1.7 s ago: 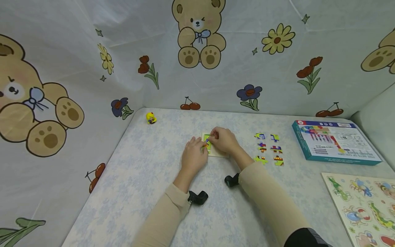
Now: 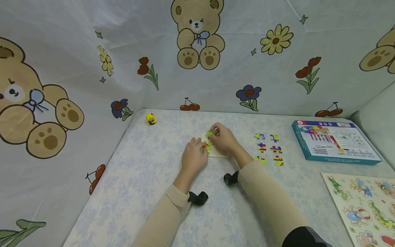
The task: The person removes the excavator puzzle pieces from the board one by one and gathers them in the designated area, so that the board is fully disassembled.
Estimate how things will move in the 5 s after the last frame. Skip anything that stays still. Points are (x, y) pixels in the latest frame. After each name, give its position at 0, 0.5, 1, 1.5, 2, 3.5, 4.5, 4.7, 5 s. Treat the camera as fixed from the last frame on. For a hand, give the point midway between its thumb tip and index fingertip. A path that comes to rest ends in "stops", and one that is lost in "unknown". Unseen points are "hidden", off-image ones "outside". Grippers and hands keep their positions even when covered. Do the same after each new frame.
green puzzle piece with blue patch: (210, 134) (234, 130) (246, 133) (245, 134) hidden (247, 134) stops
green puzzle piece with orange patch: (207, 145) (207, 145) (207, 145) (207, 145) (207, 145) (207, 143) (245, 145) stops
right hand: (212, 134) (236, 130) (249, 132) (250, 134) (234, 133) (211, 141) (249, 144) stops

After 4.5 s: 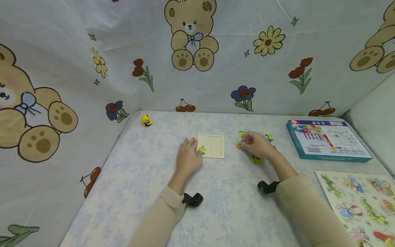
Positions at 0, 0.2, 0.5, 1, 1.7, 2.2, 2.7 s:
right hand: (244, 144) (245, 145) (245, 146) (230, 143) (204, 148) (203, 151) (209, 145)

